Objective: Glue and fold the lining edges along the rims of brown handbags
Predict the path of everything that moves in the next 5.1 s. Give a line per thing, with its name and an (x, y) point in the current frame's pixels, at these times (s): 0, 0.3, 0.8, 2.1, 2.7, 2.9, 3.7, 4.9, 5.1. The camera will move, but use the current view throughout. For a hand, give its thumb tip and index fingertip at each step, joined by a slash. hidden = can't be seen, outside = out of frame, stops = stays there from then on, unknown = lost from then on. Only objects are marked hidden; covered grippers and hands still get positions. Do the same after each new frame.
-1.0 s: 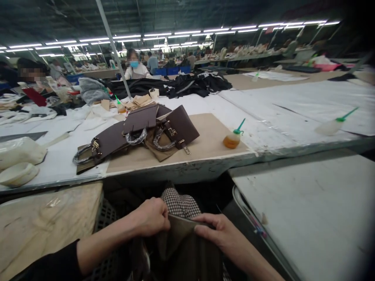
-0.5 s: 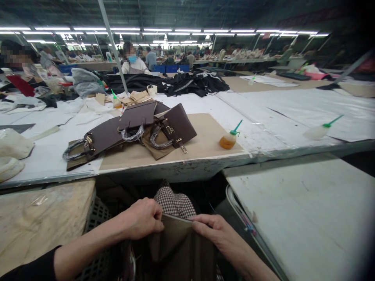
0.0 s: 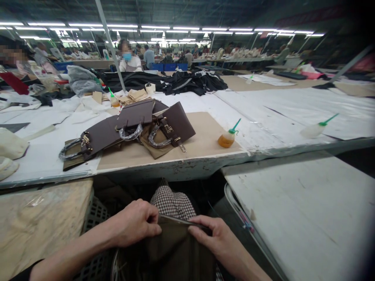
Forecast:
brown handbag with olive lining: (171, 253) (172, 252) (174, 254) (170, 253) (174, 252) (173, 253) (171, 259) (167, 262) (169, 264)
left hand: (160, 230)/(151, 233) (162, 226)/(153, 229) (161, 236)/(152, 235) (158, 223)/(153, 225) (160, 226)/(158, 226) (160, 226)/(157, 226) (156, 234)/(155, 233) (157, 230)/(150, 231) (158, 231)/(155, 222)
right hand: (189, 227)/(183, 226) (189, 228)/(186, 230) (197, 223)/(184, 231) (188, 227)/(182, 231) (191, 232)/(177, 222) (193, 238)/(172, 216) (176, 234)/(180, 243) (173, 239)/(178, 248) (174, 241)/(184, 251)

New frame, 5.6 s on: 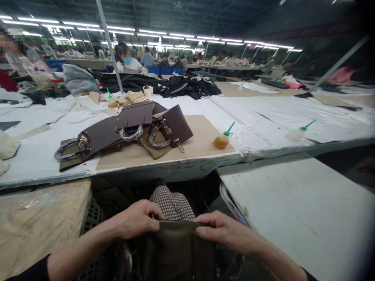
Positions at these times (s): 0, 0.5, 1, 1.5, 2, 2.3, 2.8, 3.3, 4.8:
brown handbag with olive lining: (175, 253) (176, 258) (174, 263) (178, 264) (172, 244) (174, 245) (172, 243) (173, 243) (151, 250)
left hand: (158, 229)/(164, 231) (161, 233)/(168, 233) (165, 257)/(177, 238) (186, 239)/(184, 245) (144, 246)/(159, 204) (143, 244)/(158, 230) (160, 231)/(163, 227) (165, 223)/(164, 227) (131, 246)/(141, 230)
right hand: (196, 232)/(192, 241) (194, 241)/(188, 246) (193, 250)/(200, 260) (196, 250)/(207, 261) (199, 228)/(192, 231) (210, 231)/(198, 223) (170, 223)/(165, 219) (173, 221)/(172, 227) (173, 223)/(163, 230)

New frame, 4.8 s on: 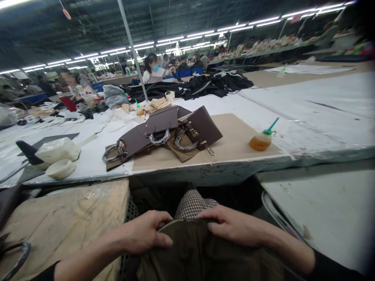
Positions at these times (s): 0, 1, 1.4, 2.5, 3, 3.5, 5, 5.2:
brown handbag with olive lining: (190, 254) (192, 254) (188, 265) (222, 236) (207, 245) (200, 249) (194, 244) (196, 246)
left hand: (171, 245)/(179, 232) (174, 226)/(170, 231) (178, 221)/(178, 227) (192, 242)/(179, 217) (181, 273)/(192, 257) (175, 263)/(184, 253) (177, 228)/(179, 218) (180, 218)/(186, 217)
right hand: (211, 230)/(201, 236) (181, 223)/(184, 230) (181, 232)/(184, 235) (240, 214)/(233, 205) (235, 238)/(228, 226) (203, 220)/(200, 217) (196, 215)/(193, 217) (198, 216)/(195, 217)

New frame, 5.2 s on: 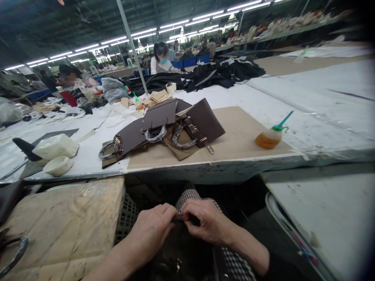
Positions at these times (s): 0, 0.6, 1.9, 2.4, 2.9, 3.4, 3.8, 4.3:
brown handbag with olive lining: (185, 255) (187, 257) (185, 260) (185, 254) (184, 254) (181, 256) (183, 259) (182, 266)
left hand: (170, 223)/(177, 222) (174, 222)/(176, 224) (175, 223)/(175, 224) (175, 230)/(175, 208) (179, 221)/(180, 227) (159, 234)/(167, 237) (154, 250)/(160, 243) (153, 252)/(161, 242)
right hand: (190, 221)/(186, 223) (191, 222)/(187, 224) (188, 223)/(186, 223) (188, 220)/(183, 213) (188, 220)/(179, 210) (189, 221)/(180, 213) (197, 225)/(180, 224) (175, 232)/(181, 237)

